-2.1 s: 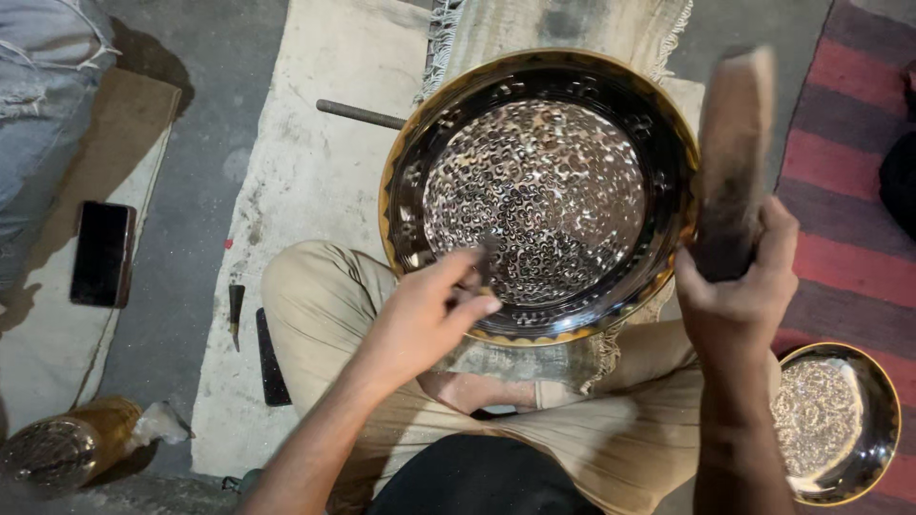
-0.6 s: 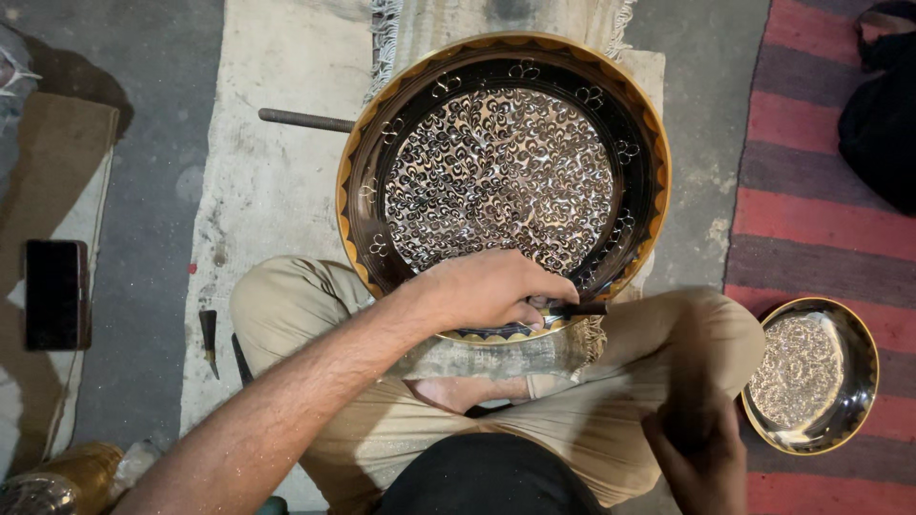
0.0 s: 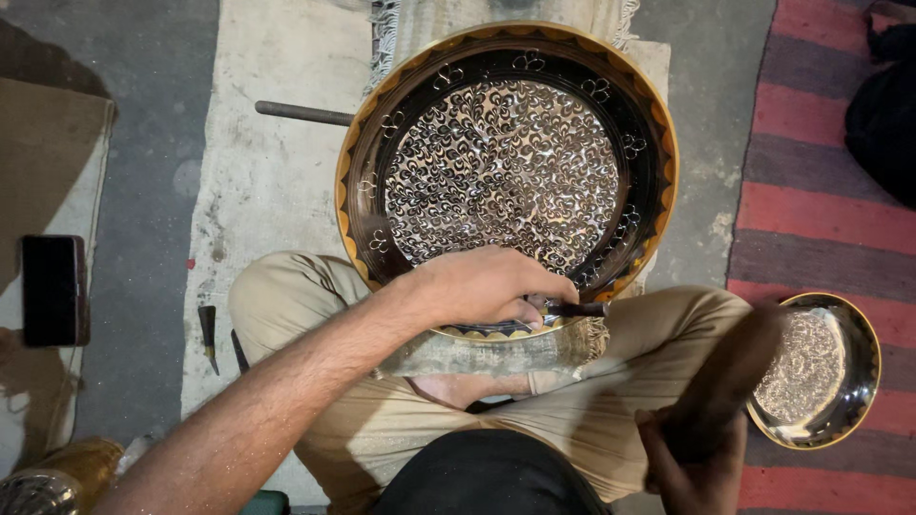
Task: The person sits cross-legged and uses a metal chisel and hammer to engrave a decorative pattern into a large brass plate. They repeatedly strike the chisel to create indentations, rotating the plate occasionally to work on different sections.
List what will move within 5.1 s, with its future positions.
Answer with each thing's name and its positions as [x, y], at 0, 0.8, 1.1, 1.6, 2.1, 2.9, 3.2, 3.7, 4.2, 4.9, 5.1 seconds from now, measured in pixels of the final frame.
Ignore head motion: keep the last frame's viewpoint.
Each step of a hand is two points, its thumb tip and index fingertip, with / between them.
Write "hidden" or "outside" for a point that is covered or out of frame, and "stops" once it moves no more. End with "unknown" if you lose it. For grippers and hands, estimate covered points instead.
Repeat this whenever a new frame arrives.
small metal chisel: [570, 309] [567, 318] [564, 324] [560, 322] [550, 318] [539, 273] [510, 257] [513, 258] [542, 282] [547, 294] [543, 291]
wooden mallet stick: [723, 383] [709, 388] [643, 383] [640, 387] [679, 387] [651, 369] [650, 336] [636, 233] [685, 276] [674, 371] [654, 356]
left hand: [544, 329]/[578, 303] [534, 333]/[570, 314] [529, 335]/[567, 315] [523, 335]/[559, 316] [513, 333]/[546, 315] [524, 300]/[547, 268] [520, 295]/[511, 248] [520, 291]/[517, 245] [532, 311]/[557, 270] [529, 318]/[558, 286] [529, 314]/[557, 279]
right hand: [641, 426]/[687, 409] [631, 424]/[676, 383] [621, 426]/[664, 400] [617, 423]/[662, 391] [607, 423]/[645, 388] [617, 427]/[660, 382] [615, 398]/[638, 368] [667, 293]/[681, 251] [676, 348]/[695, 316] [635, 420]/[673, 395] [634, 408]/[676, 379]

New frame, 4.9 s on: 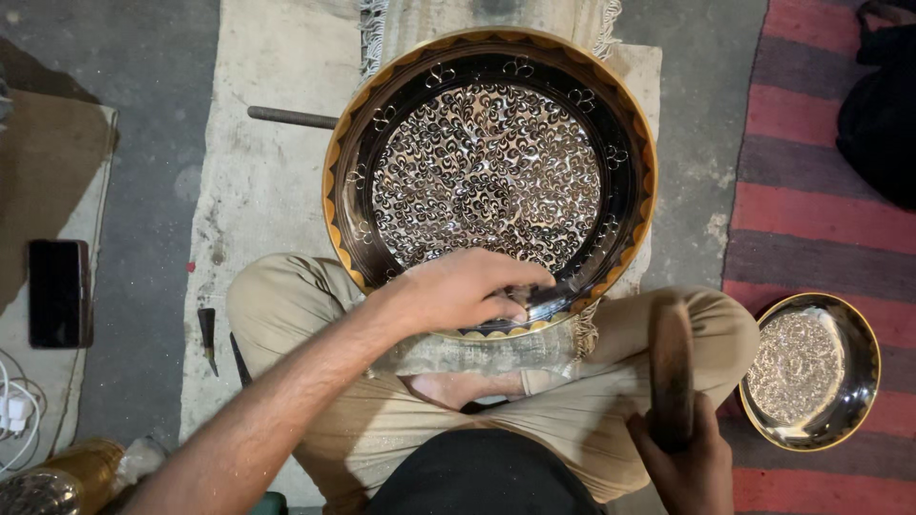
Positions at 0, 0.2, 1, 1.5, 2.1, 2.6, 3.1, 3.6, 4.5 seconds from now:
small metal chisel: [541, 295] [537, 291] [518, 266] [534, 289] [547, 321] [540, 301] [513, 278] [469, 256] [501, 265]
wooden mallet stick: [671, 372] [651, 357] [670, 226] [652, 299] [684, 386] [632, 371] [612, 311] [577, 200] [635, 248]
left hand: [523, 318]/[552, 287] [523, 314]/[551, 279] [516, 295]/[519, 256] [520, 313]/[542, 277] [514, 336]/[551, 314] [512, 326]/[546, 296] [507, 305]/[522, 268] [484, 287]/[466, 261] [498, 299]/[504, 262]
right hand: [632, 421]/[670, 396] [631, 409]/[674, 380] [665, 314]/[666, 258] [673, 352]/[695, 297] [622, 419]/[663, 386] [615, 423]/[658, 384] [640, 365]/[672, 303] [629, 266]/[615, 194] [646, 315]/[666, 257]

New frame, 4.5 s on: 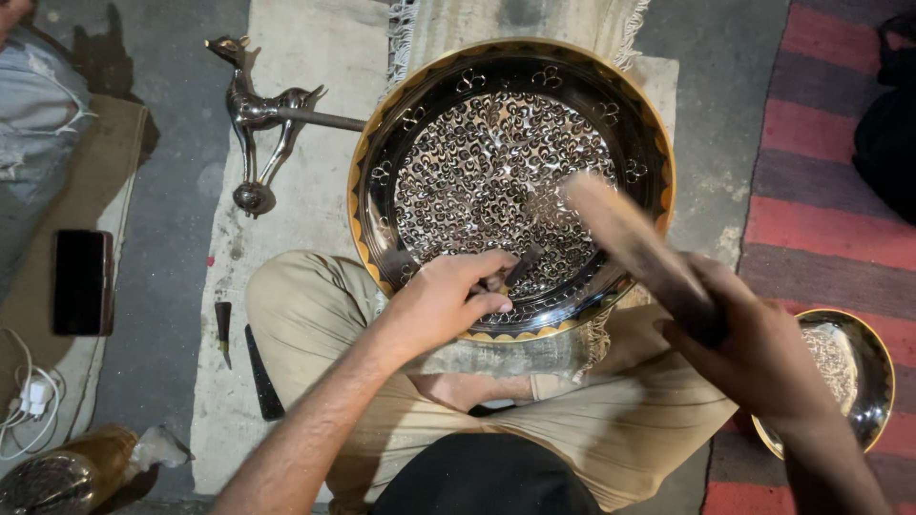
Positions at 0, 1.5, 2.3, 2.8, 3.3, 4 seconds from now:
small metal chisel: [512, 270] [540, 307] [507, 266] [538, 315] [533, 304] [515, 278]
wooden mallet stick: [647, 257] [638, 374] [634, 274] [614, 377] [635, 381] [660, 303]
left hand: [508, 304]/[516, 267] [513, 327]/[543, 301] [500, 301]/[507, 267] [505, 333]/[534, 311] [507, 327]/[537, 303] [500, 305]/[514, 270]
right hand: [656, 325]/[678, 268] [600, 420]/[643, 379] [658, 340]/[672, 291] [605, 428]/[641, 389] [596, 434]/[644, 390] [615, 380]/[644, 316]

